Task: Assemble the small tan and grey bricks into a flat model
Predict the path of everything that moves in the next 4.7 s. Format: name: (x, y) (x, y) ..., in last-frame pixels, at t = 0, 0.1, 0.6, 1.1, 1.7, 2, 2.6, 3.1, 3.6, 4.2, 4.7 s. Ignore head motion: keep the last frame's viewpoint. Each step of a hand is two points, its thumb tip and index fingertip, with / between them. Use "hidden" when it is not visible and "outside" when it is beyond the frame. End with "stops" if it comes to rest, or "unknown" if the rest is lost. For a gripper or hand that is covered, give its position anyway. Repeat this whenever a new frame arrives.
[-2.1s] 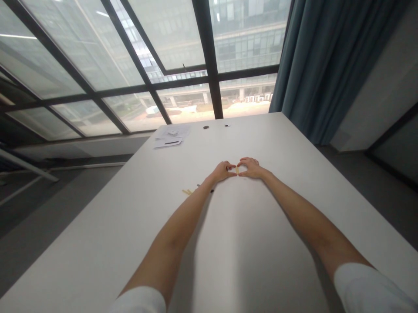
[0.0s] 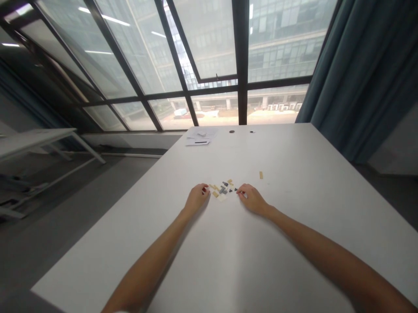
thin tan brick: (212, 186) (212, 186) (211, 186) (246, 186) (265, 186) stops
left hand: (208, 191)/(209, 188) (209, 190)/(208, 187) (214, 188)/(209, 188) (245, 191)/(245, 182) (264, 191)/(266, 182) (264, 194)/(267, 184) (265, 196)/(266, 186) (265, 195)/(266, 185) (265, 194)/(267, 184) (263, 191)/(267, 188) (264, 192)/(266, 189)
right hand: (241, 194)/(237, 196) (240, 196)/(236, 197) (241, 198)/(237, 200) (251, 192)/(247, 178) (267, 191)/(265, 182) (268, 194)/(265, 183) (269, 196)/(266, 185) (268, 195)/(266, 185) (268, 194)/(267, 184) (266, 190)/(270, 183) (269, 186)/(271, 185)

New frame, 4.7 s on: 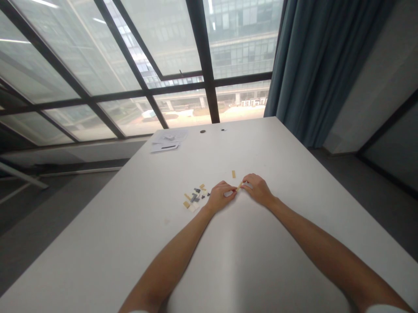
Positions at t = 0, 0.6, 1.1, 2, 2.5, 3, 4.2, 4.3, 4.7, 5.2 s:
left hand: (236, 193)/(239, 189) (234, 189)/(236, 187) (231, 186)/(232, 184) (234, 188)/(234, 182) (237, 192)/(235, 181) (236, 191)/(238, 183) (233, 187)/(235, 184) stops
right hand: (241, 186)/(242, 184) (241, 187)/(240, 187) (240, 189)/(239, 188) (239, 191)/(240, 193) (240, 191)/(239, 193) (240, 191)/(237, 192) (242, 185)/(240, 184) stops

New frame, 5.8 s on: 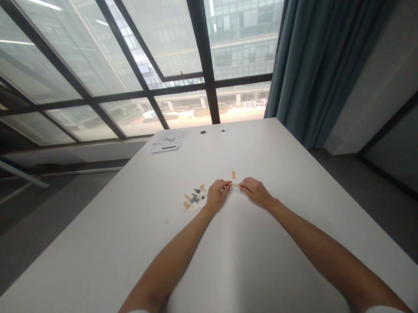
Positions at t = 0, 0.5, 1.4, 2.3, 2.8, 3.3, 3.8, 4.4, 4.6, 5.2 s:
right hand: (241, 188)/(238, 188) (240, 190)/(238, 191) (239, 194)/(235, 188) (238, 197)/(233, 185) (238, 197)/(233, 186) (238, 197)/(233, 186) (238, 197)/(233, 187) (239, 197)/(234, 187) (239, 197)/(234, 188) (243, 184)/(242, 175)

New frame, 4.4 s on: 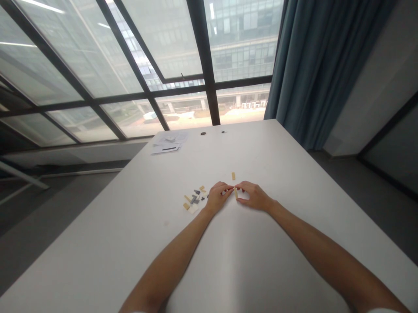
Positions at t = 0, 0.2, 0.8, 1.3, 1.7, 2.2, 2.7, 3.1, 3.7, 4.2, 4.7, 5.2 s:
thin tan brick: (236, 193) (237, 193) (241, 181) (238, 175) stops
left hand: (233, 190)/(234, 189) (234, 190)/(235, 188) (225, 182)/(227, 181) (231, 182)/(229, 183) (233, 181)/(230, 179) (233, 180)/(230, 176) (233, 180)/(231, 176) (234, 179)/(231, 176) (233, 179)/(231, 176) (225, 170)/(229, 175) (230, 169)/(233, 168) (184, 194)/(184, 193)
right hand: (239, 199)/(234, 189) (239, 199)/(234, 189) (243, 185)/(241, 177) (238, 179)/(238, 172) (237, 180)/(237, 173) (237, 179)/(237, 172) (237, 179)/(236, 173) (237, 179)/(236, 173) (236, 179)/(236, 173) (239, 171)/(237, 169) (240, 176)/(236, 173) (235, 205)/(231, 205)

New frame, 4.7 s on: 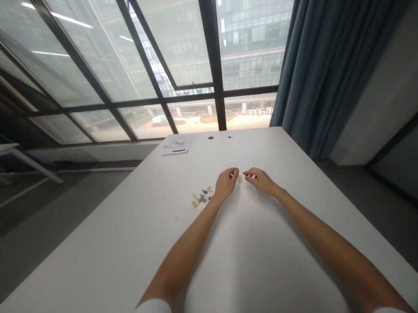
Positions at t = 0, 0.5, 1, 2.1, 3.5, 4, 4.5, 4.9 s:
thin tan brick: (195, 198) (195, 198) (195, 198) (213, 191) (242, 197) stops
left hand: (237, 171)/(239, 170) (192, 193)/(192, 192) (189, 192)/(188, 193) (213, 196)/(213, 187) (242, 203)/(243, 192) (242, 203)/(242, 192) (242, 202)/(242, 194) (242, 202)/(242, 196)
right hand: (246, 178)/(242, 175) (240, 205)/(237, 205) (240, 207)/(237, 207) (240, 207)/(236, 203) (244, 203)/(240, 193) (244, 202)/(243, 192) stops

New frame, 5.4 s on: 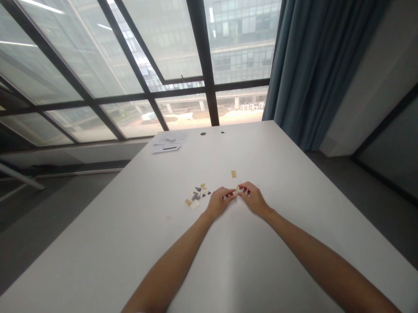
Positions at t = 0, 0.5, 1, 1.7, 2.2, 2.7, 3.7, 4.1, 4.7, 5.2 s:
left hand: (235, 196)/(236, 191) (233, 194)/(234, 192) (231, 193)/(232, 192) (231, 193)/(232, 191) (229, 190)/(229, 189) (228, 190)/(229, 190) (234, 196)/(233, 187) stops
right hand: (239, 193)/(238, 188) (241, 191)/(239, 188) (242, 191)/(241, 191) (241, 191)/(239, 191) (240, 192)/(238, 193) (238, 196)/(238, 196) (237, 196)/(237, 197) (237, 196)/(236, 197) (239, 195)/(233, 195) (238, 193)/(236, 192)

